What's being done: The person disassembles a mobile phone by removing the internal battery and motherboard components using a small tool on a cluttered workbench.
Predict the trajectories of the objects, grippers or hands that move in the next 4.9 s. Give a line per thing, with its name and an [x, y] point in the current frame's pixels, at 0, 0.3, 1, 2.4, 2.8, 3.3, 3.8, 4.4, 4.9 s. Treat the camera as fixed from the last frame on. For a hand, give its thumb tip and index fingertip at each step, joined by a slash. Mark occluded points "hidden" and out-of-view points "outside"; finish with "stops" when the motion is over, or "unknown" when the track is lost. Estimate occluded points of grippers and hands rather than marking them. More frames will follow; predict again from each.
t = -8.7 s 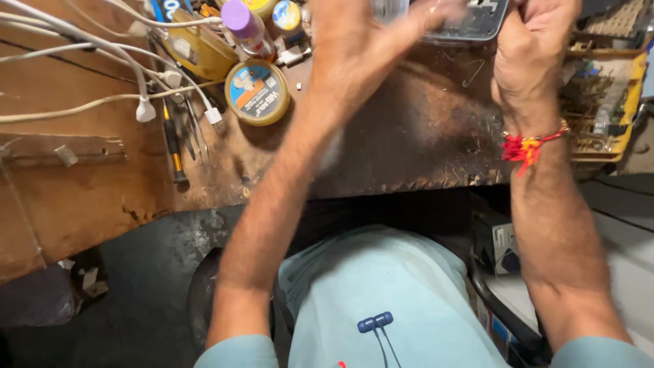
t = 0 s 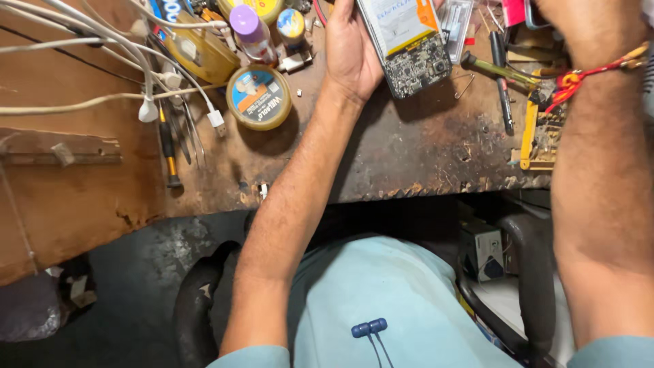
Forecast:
opened smartphone with exposed battery: [405, 31] [402, 26] outside outside [415, 4] [414, 3] [413, 5] [409, 11] [410, 12]
dark phone back frame: hidden [524, 5] outside stops

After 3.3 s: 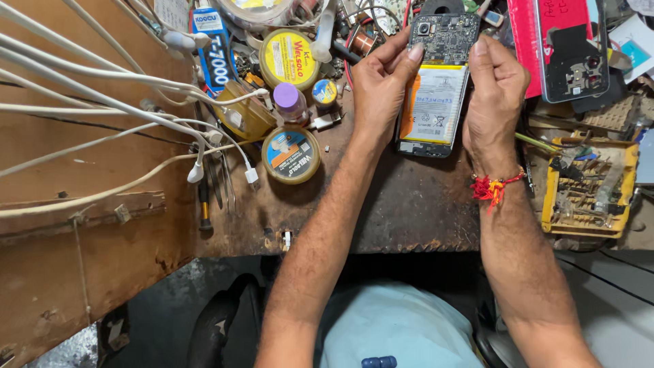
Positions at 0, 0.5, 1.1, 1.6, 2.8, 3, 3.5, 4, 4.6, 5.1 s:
left hand: [419, 50]/[418, 26] [406, 51]/[412, 28] [400, 52]/[403, 29] [401, 55]/[407, 31] [420, 81]/[406, 26] [421, 82]/[407, 26] [421, 86]/[409, 28] stops
right hand: [480, 44]/[456, 39] [477, 43]/[460, 37] [467, 59]/[461, 30] [470, 64]/[467, 35] [462, 66]/[471, 49] [463, 68]/[472, 51] [469, 65]/[466, 61] [464, 64]/[457, 61] [467, 59]/[460, 63] [470, 64]/[463, 63]

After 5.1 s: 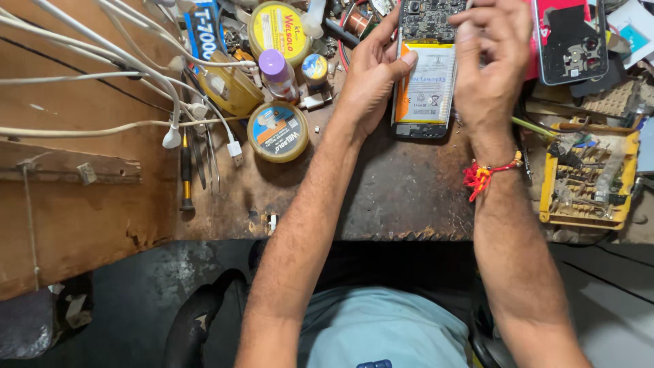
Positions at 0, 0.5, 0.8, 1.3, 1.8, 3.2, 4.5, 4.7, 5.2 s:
left hand: [416, 60]/[407, 1] [417, 58]/[404, 3] [417, 58]/[405, 5] [419, 57]/[409, 5] [419, 58]/[409, 6] [416, 52]/[413, 48] [399, 48]/[392, 47] [396, 47]/[391, 47] [414, 47]/[405, 42]
right hand: [463, 29]/[455, 28] [445, 31]/[443, 29] [447, 27]/[444, 31] [450, 29]/[447, 36] [452, 29]/[448, 36] [462, 32]/[490, 35] [452, 42]/[475, 44] [451, 43]/[471, 50] [456, 47]/[472, 45]

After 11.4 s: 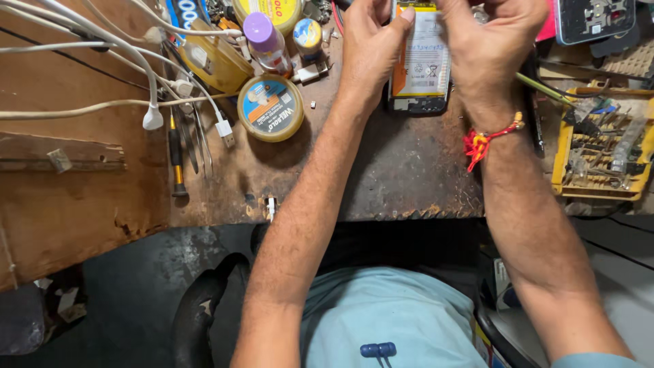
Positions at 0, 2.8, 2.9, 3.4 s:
opened smartphone with exposed battery: [422, 36] [407, 97] [403, 105] [400, 105]
left hand: [412, 11]/outside [389, 77]/[388, 81] [383, 88]/[377, 65] [386, 92]/[381, 61]
right hand: outside/[446, 2] [438, 79]/[438, 82] [424, 89]/[424, 92] [399, 86]/[399, 84]

